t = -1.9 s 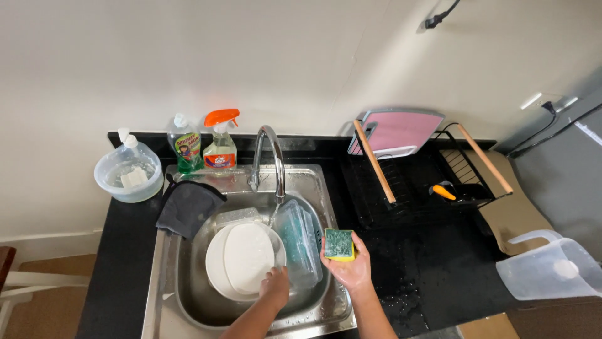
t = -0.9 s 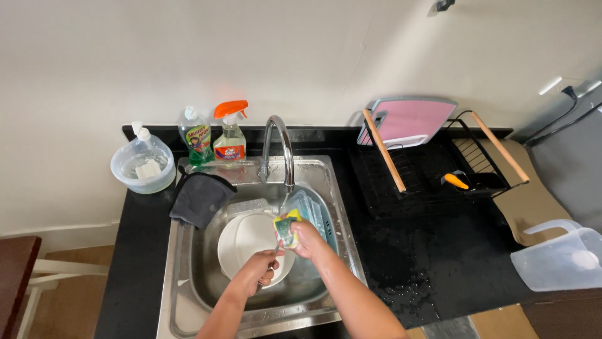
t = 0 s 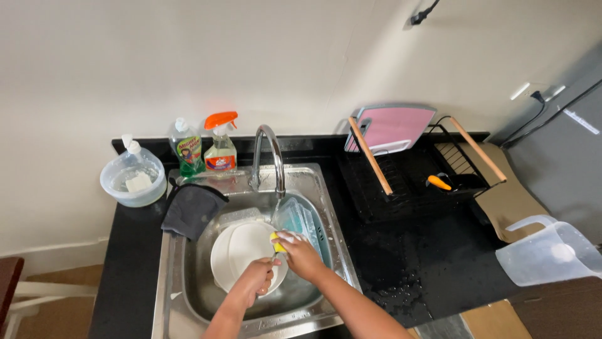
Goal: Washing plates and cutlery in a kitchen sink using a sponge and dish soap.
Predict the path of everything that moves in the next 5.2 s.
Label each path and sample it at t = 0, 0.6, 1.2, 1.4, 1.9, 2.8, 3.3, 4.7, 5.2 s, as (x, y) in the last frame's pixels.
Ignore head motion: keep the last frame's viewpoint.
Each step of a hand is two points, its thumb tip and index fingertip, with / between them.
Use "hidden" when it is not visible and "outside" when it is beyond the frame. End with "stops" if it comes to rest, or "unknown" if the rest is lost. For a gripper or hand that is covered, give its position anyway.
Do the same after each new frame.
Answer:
yellow and green sponge: (278, 243) (274, 254) (282, 229) (291, 224) (291, 246) (262, 277) (291, 278) (312, 278) (319, 277)
metal spoon: (275, 255) (269, 255) (278, 252) (279, 252) (282, 259) (268, 250) (274, 239) (272, 248) (273, 236)
left hand: (269, 260)/(280, 263) (265, 264)/(273, 266) (275, 261)/(277, 258) (275, 262)/(279, 260) (282, 264)/(287, 264) (262, 234)/(264, 251) (280, 218)/(282, 213) (282, 213)/(287, 211) (295, 193)/(296, 191)
right hand: (286, 252)/(271, 242) (275, 259)/(267, 253) (285, 235)/(278, 223) (288, 235)/(284, 220) (288, 220)/(292, 233) (256, 276)/(254, 266) (283, 285)/(290, 267) (300, 272)/(300, 271) (308, 269)/(308, 270)

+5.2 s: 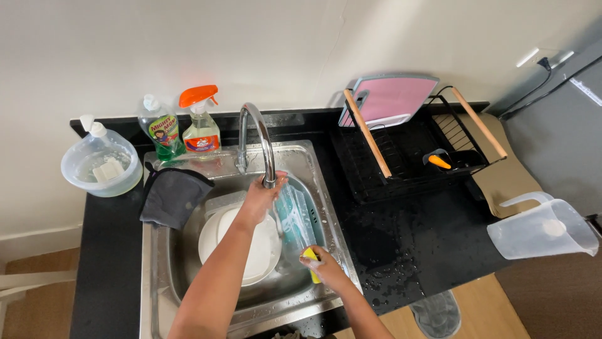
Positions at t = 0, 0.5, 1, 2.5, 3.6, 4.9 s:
yellow and green sponge: (312, 265) (316, 264) (315, 262) (312, 264) (256, 263) (256, 263)
metal spoon: (263, 225) (264, 212) (267, 216) (261, 235) (253, 225) hidden
left hand: (285, 179)/(286, 177) (281, 174)/(278, 178) (288, 185)/(275, 186) (278, 188)/(279, 203) (251, 189)/(252, 187) (251, 191)/(245, 185)
right hand: (301, 259)/(301, 259) (305, 259)/(303, 256) (304, 257)/(304, 255) (301, 259)/(301, 256) (275, 211)/(272, 208) (246, 188)/(241, 192)

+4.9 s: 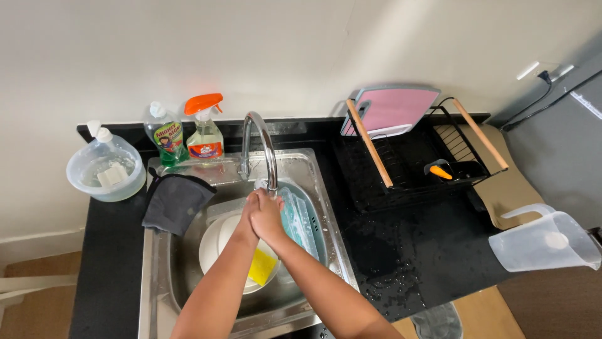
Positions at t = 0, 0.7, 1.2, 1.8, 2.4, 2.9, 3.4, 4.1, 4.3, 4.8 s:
metal spoon: hidden (275, 232) (259, 249) (263, 233) (264, 238) (266, 236) (265, 232) (274, 199) (286, 184) (280, 170)
left hand: (257, 198)/(251, 192) (270, 206)/(270, 209) (269, 208)/(273, 223) (264, 230)/(272, 236) (263, 224)/(271, 229) (267, 225)/(274, 230) (266, 228)/(272, 234) (272, 196)/(278, 204) (284, 191)/(288, 201) (269, 196)/(277, 209)
right hand: (254, 195)/(248, 199) (265, 183)/(263, 177) (263, 192)/(254, 198) (261, 195)/(261, 195) (254, 193)/(258, 196) (268, 189)/(264, 190) (264, 196)/(262, 196) (268, 175)/(267, 175) (285, 158)/(287, 163) (270, 184)/(264, 185)

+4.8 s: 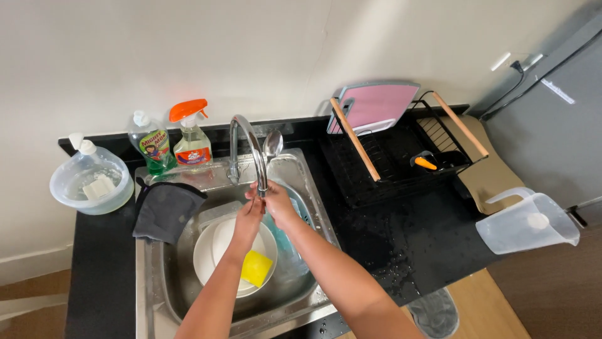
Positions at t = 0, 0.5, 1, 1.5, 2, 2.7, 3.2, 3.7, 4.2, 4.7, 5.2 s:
yellow and green sponge: (255, 268) (255, 268) (255, 268) (255, 268) (255, 268) (255, 268) (256, 260) (269, 224) (275, 218) (262, 236) (260, 256)
metal spoon: (265, 171) (274, 169) (287, 164) (467, 162) hidden hidden hidden hidden hidden hidden hidden
white oval dish: (235, 255) (235, 255) (235, 255) (235, 255) (235, 255) (236, 250) (239, 252) (245, 250) (228, 246) (260, 255) (264, 256)
left hand: (257, 198)/(265, 210) (266, 194)/(276, 207) (262, 197)/(266, 198) (255, 204)/(259, 215) (256, 207)/(261, 217) (239, 251)/(237, 246) (223, 270)/(209, 248) (223, 258)/(218, 243) (217, 241)/(219, 227) (232, 242)/(234, 244) (235, 246)/(238, 247)
right hand: (256, 186)/(251, 187) (263, 188)/(261, 194) (293, 183)/(283, 192) (461, 173)/(461, 171) (442, 160)/(440, 163) (279, 244)/(280, 228) (252, 255)/(253, 247) (276, 213)/(261, 217) (271, 219)/(273, 205) (268, 240)/(259, 228) (263, 269)/(252, 254)

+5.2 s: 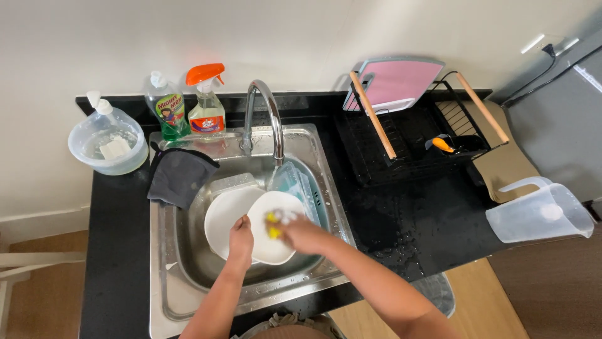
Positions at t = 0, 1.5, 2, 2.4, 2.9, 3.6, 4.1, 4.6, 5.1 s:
yellow and green sponge: (276, 224) (240, 197) (218, 215) (243, 176) (245, 261) (213, 197) (214, 176) (207, 220) (199, 224)
white oval dish: (276, 228) (250, 221) (238, 219) (244, 219) (246, 225) (247, 228) (258, 202) (245, 204) (225, 208)
left hand: (248, 216)/(250, 217) (219, 214)/(221, 213) (203, 219)/(208, 218) (208, 205)/(220, 214) (223, 210)/(230, 207) (223, 213)/(226, 207) (232, 220)/(235, 215) (216, 228)/(223, 216) (203, 235)/(203, 220)
right hand: (277, 239)/(266, 224) (231, 207)/(238, 203) (220, 224)/(217, 209) (247, 192)/(243, 165) (249, 257)/(233, 247) (214, 193)/(220, 193) (212, 183)/(223, 182) (211, 221)/(199, 204) (200, 226)/(197, 203)

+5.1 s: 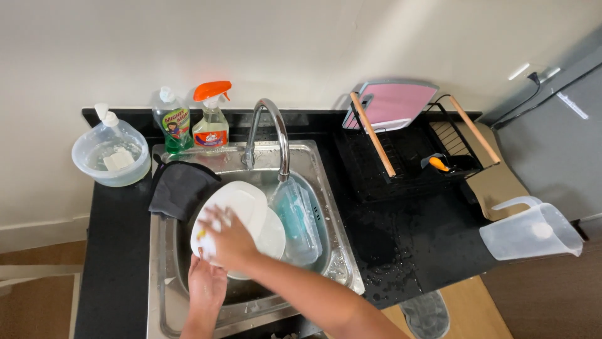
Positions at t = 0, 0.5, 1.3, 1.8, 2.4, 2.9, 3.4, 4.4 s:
yellow and green sponge: (205, 238) (225, 197) (254, 257) (260, 256) stops
white oval dish: (229, 222) (232, 228) (226, 214) (270, 208) (274, 211) (285, 211) (277, 207) (279, 211)
left hand: (207, 249)/(206, 234) (205, 234)/(231, 226) (210, 196)/(199, 190) (247, 182)/(241, 187) (266, 193)/(255, 192) (246, 189)/(253, 193) (241, 187)/(250, 191) (242, 196)/(246, 198)
right hand: (203, 240)/(201, 217) (227, 209)/(233, 193) (250, 271)/(253, 253) (304, 225)/(300, 225) (280, 193)/(274, 186) (259, 196)/(261, 177) (259, 202)/(255, 181) (262, 225)/(255, 209)

